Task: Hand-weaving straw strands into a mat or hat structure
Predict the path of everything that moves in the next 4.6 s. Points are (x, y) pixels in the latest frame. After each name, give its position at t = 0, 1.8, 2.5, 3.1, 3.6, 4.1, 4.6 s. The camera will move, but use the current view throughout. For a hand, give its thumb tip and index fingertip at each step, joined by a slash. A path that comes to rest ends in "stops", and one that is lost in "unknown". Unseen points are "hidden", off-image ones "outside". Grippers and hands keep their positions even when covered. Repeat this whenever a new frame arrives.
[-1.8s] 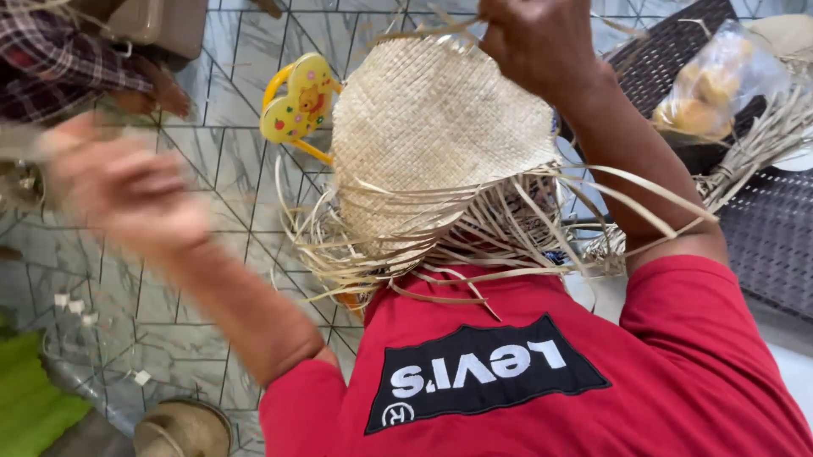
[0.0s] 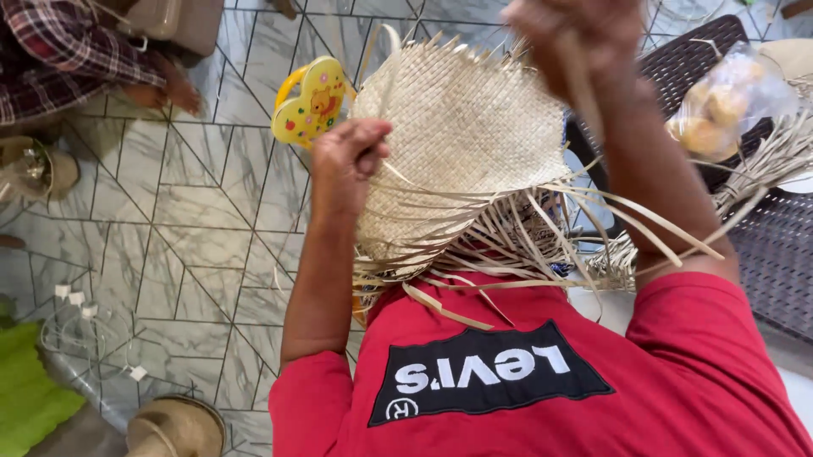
long straw strip: (391, 63) (435, 112) (490, 153) (447, 71) (406, 80) (449, 138) (470, 182)
left hand: (380, 129)/(387, 132) (415, 158)/(415, 154) (404, 158)/(413, 154) (115, 205)/(144, 196) (385, 132)/(388, 130) (419, 155)/(417, 152) (433, 174)/(436, 179)
right hand: (524, 27)/(523, 27) (492, 103)/(482, 106) (483, 75)/(479, 84) unknown

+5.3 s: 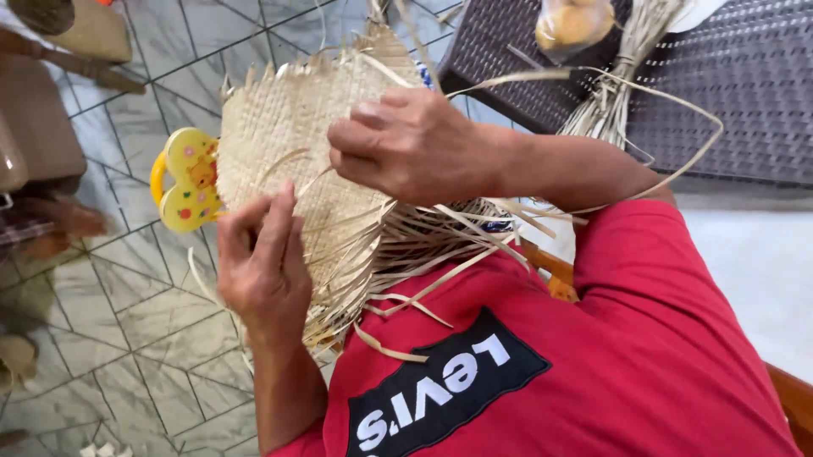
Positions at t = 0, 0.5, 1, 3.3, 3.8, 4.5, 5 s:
partly woven straw mat: (318, 178) (318, 178) (318, 178) (318, 178) (318, 178) (333, 167) (334, 163)
long straw strip: (315, 180) (384, 196) (623, 112) hidden (129, 240) (458, 144) (392, 112)
left hand: (293, 207)/(285, 183) (354, 249)/(346, 236) (113, 294)/(61, 302) (331, 178)/(275, 151) (18, 348)/(4, 392) (325, 226)/(319, 218) (364, 181)/(362, 186)
right hand: (338, 154)/(342, 154) (427, 124)/(426, 120) (732, 54)/(722, 41) (358, 170)/(294, 154) unknown

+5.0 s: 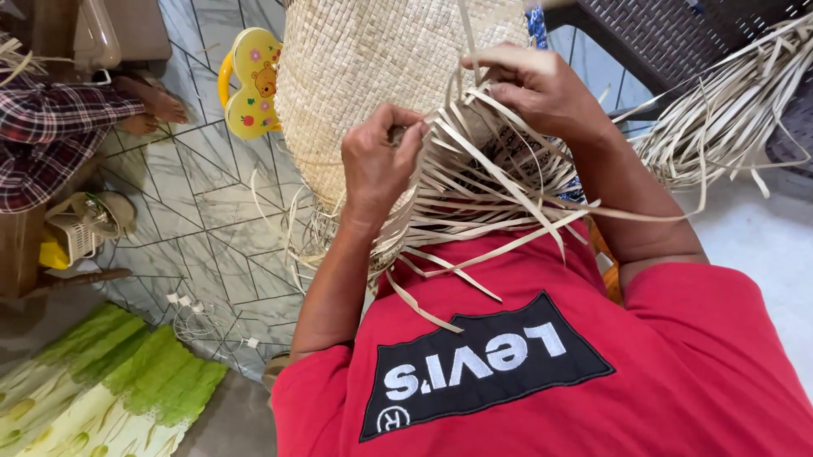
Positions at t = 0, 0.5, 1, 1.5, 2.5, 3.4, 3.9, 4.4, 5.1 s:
left hand: (419, 120)/(415, 126) (408, 124)/(392, 130) (405, 122)/(395, 130) (409, 114)/(398, 125) (417, 123)/(397, 124) (395, 112)/(398, 105) (375, 97)/(381, 83) (406, 113)/(410, 120) (399, 109)/(404, 117)
right hand: (489, 90)/(463, 62) (461, 76)/(445, 55) (457, 78)/(443, 56) (461, 80)/(444, 56) (464, 84)/(447, 58) (461, 80)/(440, 55) (466, 79)/(444, 57) (460, 77)/(438, 55) (455, 78)/(436, 57)

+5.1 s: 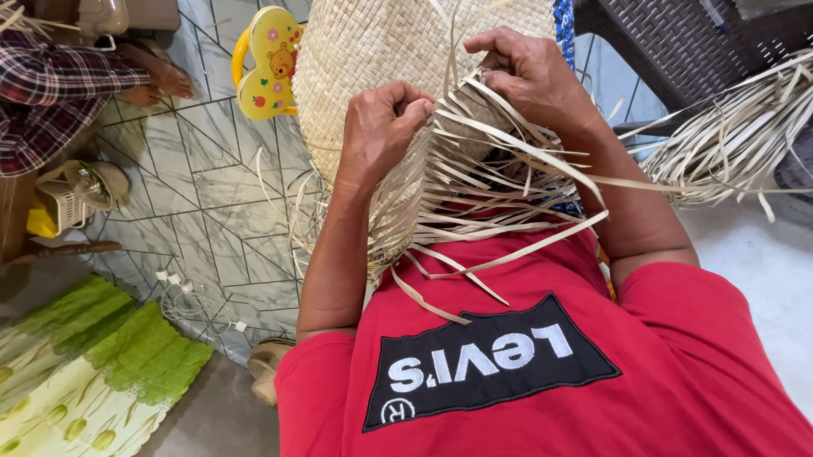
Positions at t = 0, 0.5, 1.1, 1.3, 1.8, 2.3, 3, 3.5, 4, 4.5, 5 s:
left hand: (425, 102)/(428, 110) (429, 102)/(433, 107) (461, 86)/(442, 115) (447, 91)/(447, 99) (440, 102)/(452, 76) (444, 101)/(450, 79) (443, 99)/(451, 78) (466, 97)/(456, 77) (445, 101)/(432, 89) (417, 115)/(396, 126) (271, 133)/(270, 133)
right hand: (483, 75)/(467, 52) (484, 79)/(468, 49) (437, 67)/(455, 64) (468, 90)/(477, 59) (484, 65)/(473, 58) (482, 58)/(482, 60) (480, 55)/(474, 57) (469, 49)/(473, 66) (474, 49)/(474, 61) (469, 53)/(475, 63) (477, 52)/(474, 62)

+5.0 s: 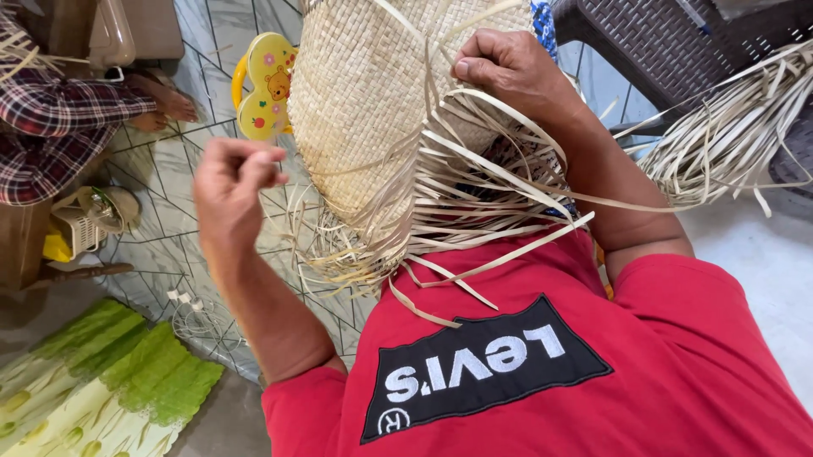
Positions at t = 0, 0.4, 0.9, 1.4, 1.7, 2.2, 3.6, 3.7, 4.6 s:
left hand: (265, 153)/(264, 153) (446, 131)/(427, 111) (442, 88)/(441, 106) (444, 91)/(438, 96) (429, 57)/(423, 82) (383, 86)/(394, 63) (428, 94)/(416, 98) (448, 114)/(427, 103) (408, 135)/(415, 125)
right hand: (460, 65)/(458, 75) (457, 74)/(456, 79) (470, 92)/(466, 86) (444, 106)/(458, 93) (443, 101)/(465, 81) (444, 99)/(456, 88) (454, 96)/(453, 93) stops

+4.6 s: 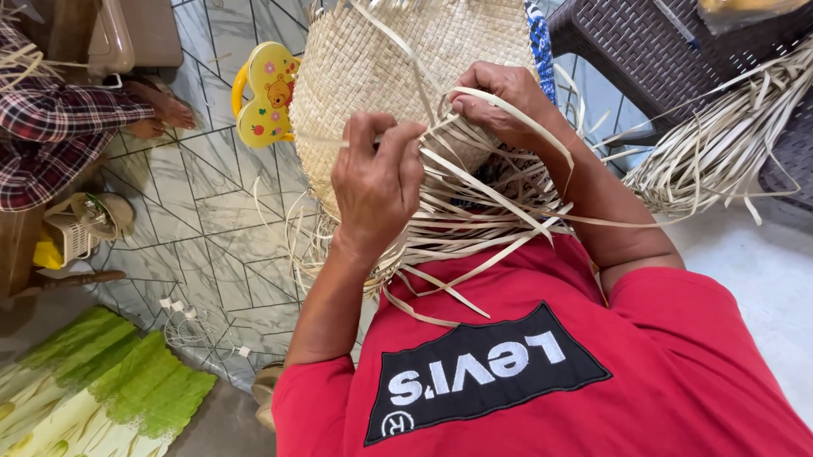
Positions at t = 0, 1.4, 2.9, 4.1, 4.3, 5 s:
left hand: (411, 141)/(419, 131) (406, 128)/(405, 147) (408, 123)/(400, 142) (418, 124)/(406, 142) (424, 122)/(411, 141) (436, 116)/(423, 127)

